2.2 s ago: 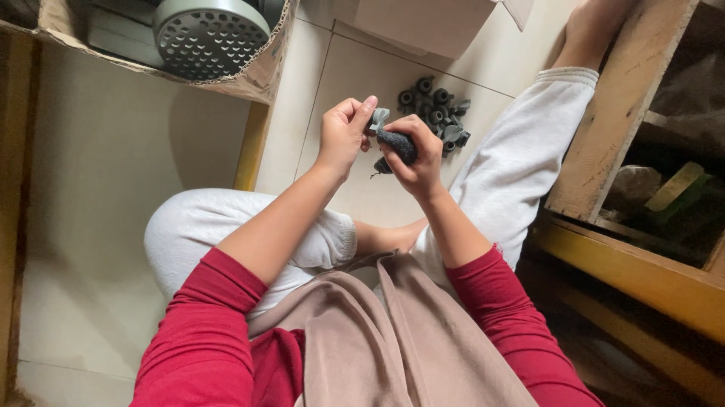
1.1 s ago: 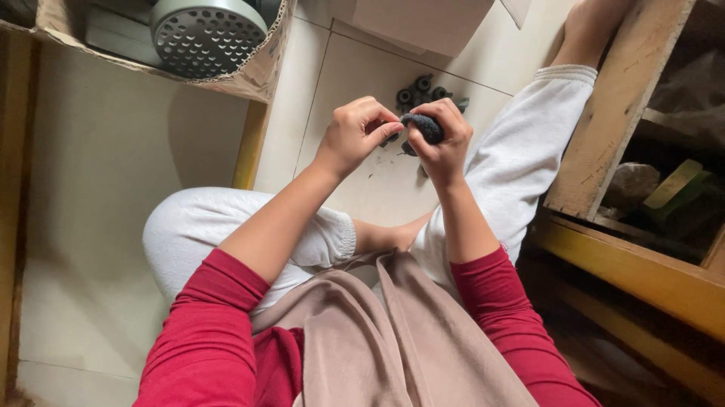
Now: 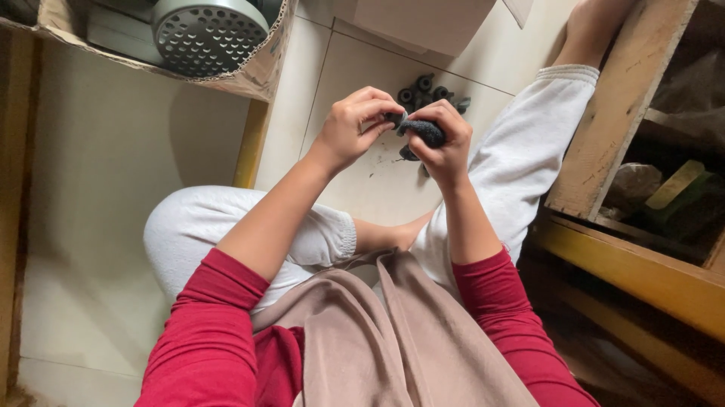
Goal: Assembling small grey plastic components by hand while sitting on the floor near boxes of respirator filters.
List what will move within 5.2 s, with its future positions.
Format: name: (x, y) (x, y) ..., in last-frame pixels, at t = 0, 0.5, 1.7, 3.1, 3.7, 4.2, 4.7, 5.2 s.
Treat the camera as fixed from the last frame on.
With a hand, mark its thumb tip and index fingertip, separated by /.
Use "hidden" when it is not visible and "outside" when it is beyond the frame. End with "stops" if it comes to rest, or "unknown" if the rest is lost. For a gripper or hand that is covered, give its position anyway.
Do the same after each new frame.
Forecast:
left hand: (393, 121)/(401, 110) (399, 127)/(407, 115) (379, 105)/(394, 104) (395, 113)/(392, 102) (398, 118)/(407, 102) (405, 134)/(414, 121) (395, 115)/(406, 106) (403, 125)/(409, 110)
right hand: (408, 128)/(409, 120) (419, 120)/(420, 113) (419, 126)/(416, 117) (410, 126)/(415, 116) (425, 118)/(418, 113) (429, 117)/(428, 113) (420, 121)/(417, 118) (427, 108)/(418, 108)

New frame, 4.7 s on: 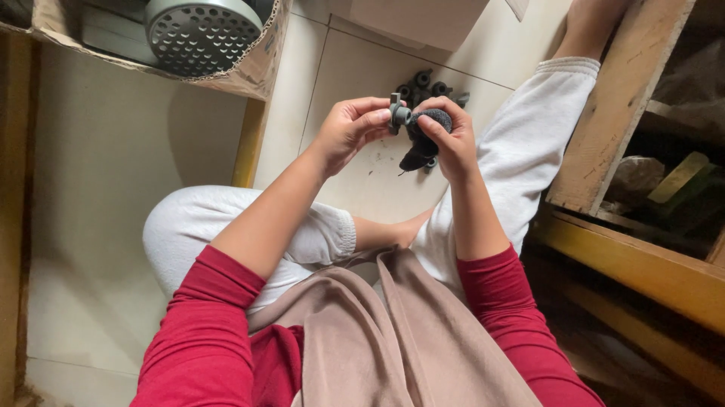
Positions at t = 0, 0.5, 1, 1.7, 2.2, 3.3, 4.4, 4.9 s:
dark grey cloth: (426, 135) (420, 130) (416, 139) (426, 128) (423, 133) (415, 131) (420, 130) (431, 119)
left hand: (392, 112)/(402, 102) (400, 121)/(406, 106) (387, 106)/(393, 86) (398, 124)/(391, 97) (396, 120)/(397, 99) (396, 116)/(385, 91) (383, 103)/(390, 104) (385, 104)/(396, 107)
right hand: (417, 117)/(414, 114) (423, 104)/(415, 105) (419, 112)/(408, 115) (413, 119)/(423, 108) (404, 124)/(414, 114) (400, 122)/(407, 113) (406, 117)/(410, 110) (418, 110)/(424, 101)

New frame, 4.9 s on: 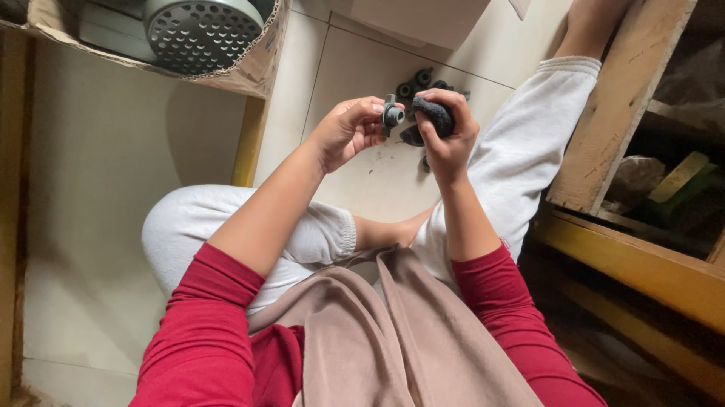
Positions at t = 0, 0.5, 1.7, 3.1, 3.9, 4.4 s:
dark grey cloth: (432, 119) (422, 134) (425, 131) (415, 135) (425, 136) (432, 129)
left hand: (385, 104)/(397, 106) (388, 112)/(398, 103) (391, 109)/(400, 90) (388, 121)/(392, 107) (384, 106)/(398, 88) (391, 116)/(403, 105)
right hand: (418, 109)/(425, 101) (407, 131)/(411, 116) (423, 116)/(425, 111) (401, 131)/(405, 121) (422, 119)/(418, 115) (432, 118)/(434, 105)

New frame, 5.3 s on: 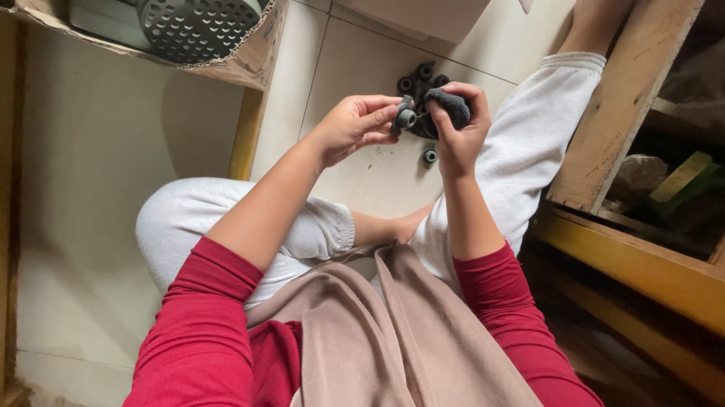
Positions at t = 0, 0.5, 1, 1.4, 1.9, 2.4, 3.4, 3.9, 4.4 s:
dark grey cloth: (445, 111) (418, 125) (418, 132) (451, 116) (440, 112) (442, 110) (426, 112) (426, 114) (494, 132)
small grey plastic fitting: (404, 115) (392, 95) (377, 85) (396, 2) hidden hidden hidden hidden hidden
left hand: (398, 107)/(410, 101) (387, 98)/(396, 82) (375, 87)/(378, 72) (395, 8)/outside outside outside outside outside (418, 136)/(429, 94)
right hand: (432, 100)/(446, 92) (399, 119)/(411, 111) (403, 131)/(409, 116) (439, 108)/(449, 98) (429, 106)/(437, 104) (431, 104)/(437, 100) (415, 106)/(422, 103) (414, 108)/(421, 105) (491, 113)/(505, 107)

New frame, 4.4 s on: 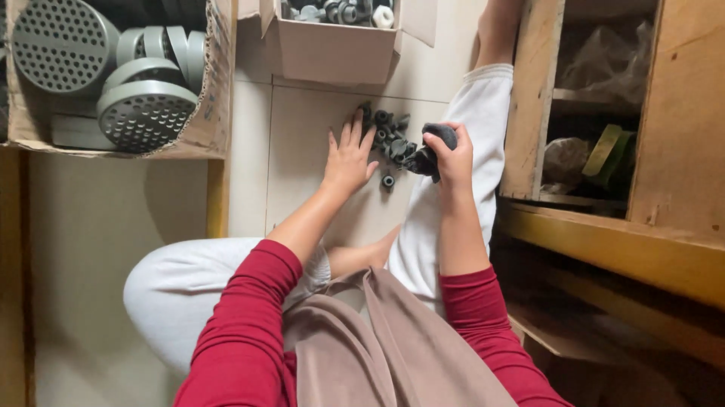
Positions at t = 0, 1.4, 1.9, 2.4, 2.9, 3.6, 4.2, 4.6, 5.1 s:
dark grey cloth: (434, 147) (369, 166) (340, 124) (320, 132) (339, 131) stops
small grey plastic fitting: hidden (327, 170) (314, 119) (303, 125) (306, 124) stops
left hand: (376, 165)/(374, 127) (321, 172)/(329, 155) (312, 124)/(308, 105) (305, 131)/(302, 108) (297, 121)/(299, 103) (316, 141)/(311, 113) stops
right hand: (425, 132)/(437, 124) (362, 157)/(358, 139) (316, 119)/(327, 96) (304, 143)/(302, 107) (330, 122)/(326, 103) (325, 131)/(322, 120) (318, 123)/(317, 113) (317, 128)/(317, 118) (327, 122)/(329, 112)

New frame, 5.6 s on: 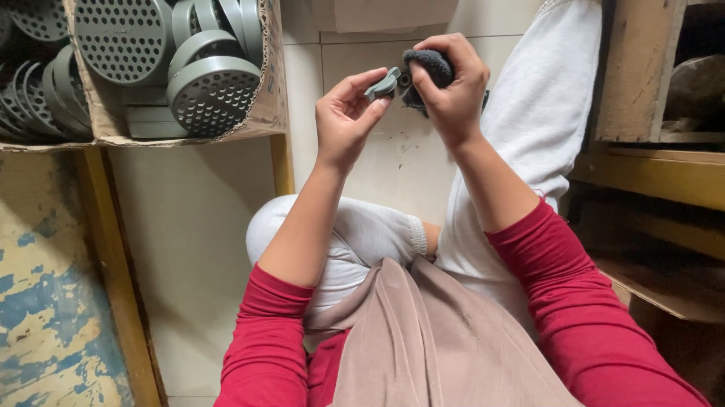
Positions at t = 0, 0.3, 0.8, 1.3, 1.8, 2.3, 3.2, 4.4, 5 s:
dark grey cloth: (427, 74) (417, 80) (409, 93) (407, 91) (403, 91) (411, 87) (415, 83) (414, 94) (424, 84)
small grey plastic fitting: (383, 85) (382, 86) (375, 82) (374, 81) (372, 81) (376, 83) (385, 98) (379, 91) (390, 100)
left hand: (389, 99)/(385, 73) (387, 99)/(383, 73) (381, 95)/(378, 68) (380, 95)/(366, 61) (374, 94)/(365, 70) (375, 92)/(372, 68) (383, 100)/(380, 100) (375, 95)/(379, 81) (382, 107)/(389, 87)
right hand: (416, 59)/(418, 54) (404, 69)/(405, 63) (393, 88)/(392, 79) (392, 86)/(391, 77) (389, 90)/(389, 80) (396, 88)/(400, 75) (399, 81)/(406, 73) (394, 94)/(403, 87) (405, 85)/(411, 73)

